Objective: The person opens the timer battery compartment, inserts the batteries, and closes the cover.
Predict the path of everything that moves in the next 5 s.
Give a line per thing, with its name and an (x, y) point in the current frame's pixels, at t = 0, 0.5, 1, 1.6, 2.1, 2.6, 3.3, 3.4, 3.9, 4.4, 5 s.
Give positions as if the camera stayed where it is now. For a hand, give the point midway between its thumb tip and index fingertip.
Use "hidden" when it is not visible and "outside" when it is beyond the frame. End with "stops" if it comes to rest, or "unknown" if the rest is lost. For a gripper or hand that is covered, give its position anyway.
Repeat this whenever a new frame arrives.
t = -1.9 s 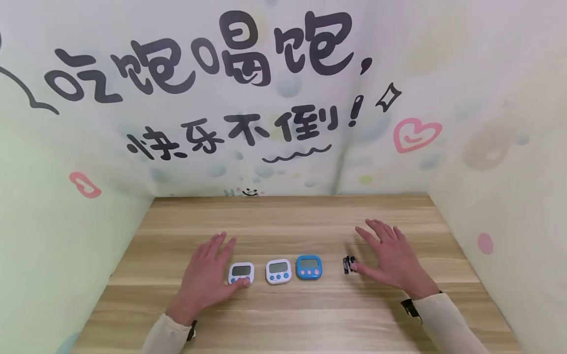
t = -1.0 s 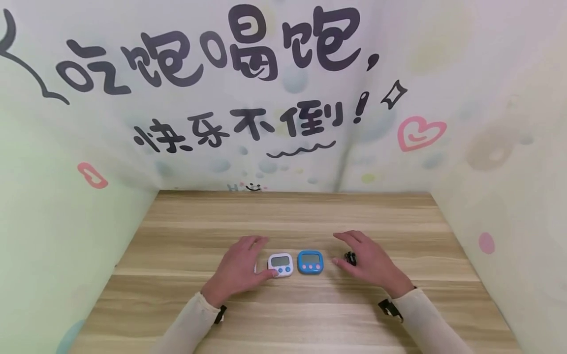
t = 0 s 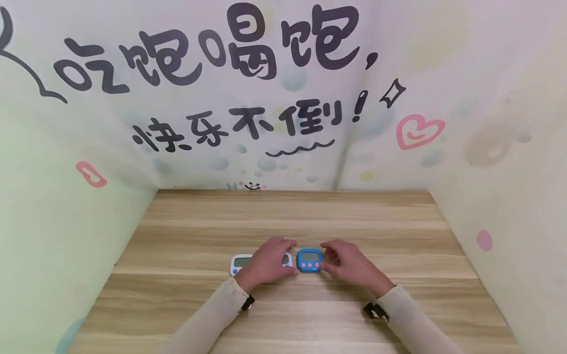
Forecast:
right hand: (319, 256) (316, 261) (315, 260) (313, 252) (312, 249) (311, 253) (307, 261) (306, 261) (308, 252) (307, 256) (305, 257)

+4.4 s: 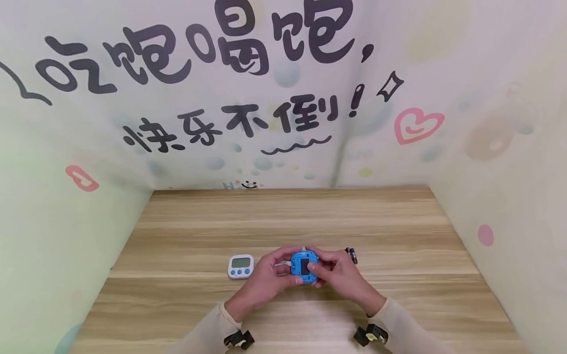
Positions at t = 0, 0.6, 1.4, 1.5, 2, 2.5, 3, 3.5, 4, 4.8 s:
blue digital timer: (305, 266) (303, 268) (293, 264) (292, 264) (294, 267) stops
blue battery cover: (315, 266) (311, 268) (312, 271) (314, 274) (322, 290) (323, 291) stops
black AAA battery: hidden (345, 256) (345, 256) (345, 256) (345, 256) (345, 256) (345, 256) (345, 256) (345, 258) (333, 248)
left hand: (302, 263) (300, 264) (290, 262) (289, 262) (290, 263) stops
right hand: (305, 256) (302, 257) (308, 264) (309, 268) (315, 284) (315, 283) (332, 260) (343, 254) (341, 259) (330, 249)

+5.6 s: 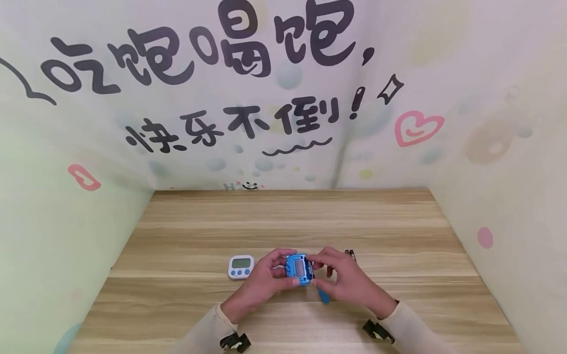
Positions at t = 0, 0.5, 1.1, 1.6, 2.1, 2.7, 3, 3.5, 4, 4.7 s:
blue battery cover: (324, 296) (324, 296) (324, 296) (324, 296) (324, 296) (324, 296) (321, 290) (322, 290) (322, 279) (312, 274)
right hand: (307, 270) (305, 275) (305, 269) (305, 275) (304, 272) (316, 282) (316, 292) (318, 291) (319, 276) (309, 269)

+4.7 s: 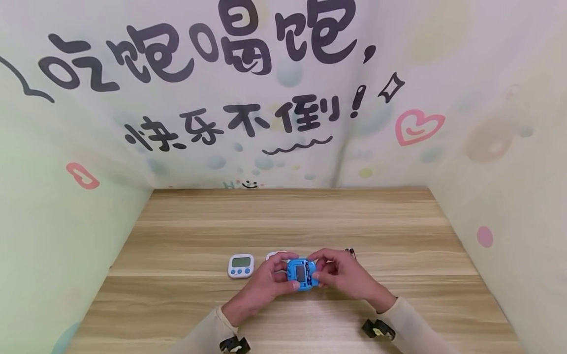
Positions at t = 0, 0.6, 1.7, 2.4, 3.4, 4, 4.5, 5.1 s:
blue digital timer: (302, 274) (297, 278) (303, 259) (306, 262) stops
blue battery cover: (313, 273) (309, 276) (310, 257) hidden hidden hidden hidden hidden
left hand: (298, 270) (298, 271) (297, 258) (299, 260) stops

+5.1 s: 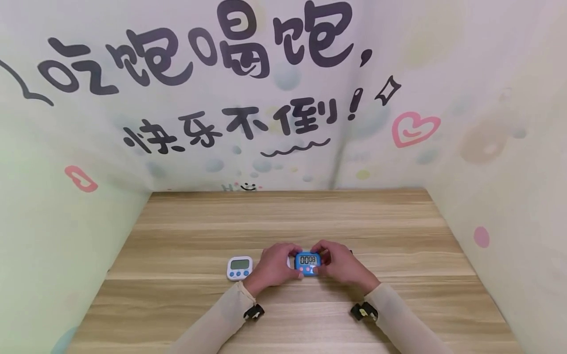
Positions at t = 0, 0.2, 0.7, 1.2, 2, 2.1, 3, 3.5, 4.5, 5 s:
white digital timer with blue buttons: (290, 263) (290, 263) (290, 263) (273, 264) (273, 265) (273, 265) (276, 259) (284, 254) (300, 257) (304, 263)
left hand: (302, 262) (302, 263) (290, 260) (274, 263) (270, 266) (271, 266) (273, 259) (280, 256) (294, 255) (297, 264)
right hand: (311, 262) (311, 262) (312, 259) (297, 253) (280, 264) (280, 264) (283, 258) (292, 252) (303, 267) (307, 257)

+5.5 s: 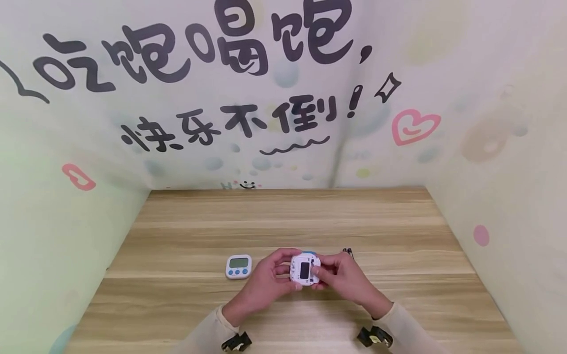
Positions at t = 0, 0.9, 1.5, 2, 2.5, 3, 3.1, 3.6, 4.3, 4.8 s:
white digital timer with blue buttons: (305, 268) (299, 264) stops
white battery cover: (315, 269) (322, 270) (330, 288) (332, 294) stops
black AAA battery: (346, 256) (346, 256) (346, 256) (346, 256) (346, 256) (346, 256) (346, 256) (337, 253) (316, 261) (307, 267)
left hand: (300, 270) (296, 265) stops
right hand: (307, 266) (316, 265) (327, 283) (328, 285) (340, 257) (343, 256) (343, 256) (334, 253) (312, 262) (302, 270)

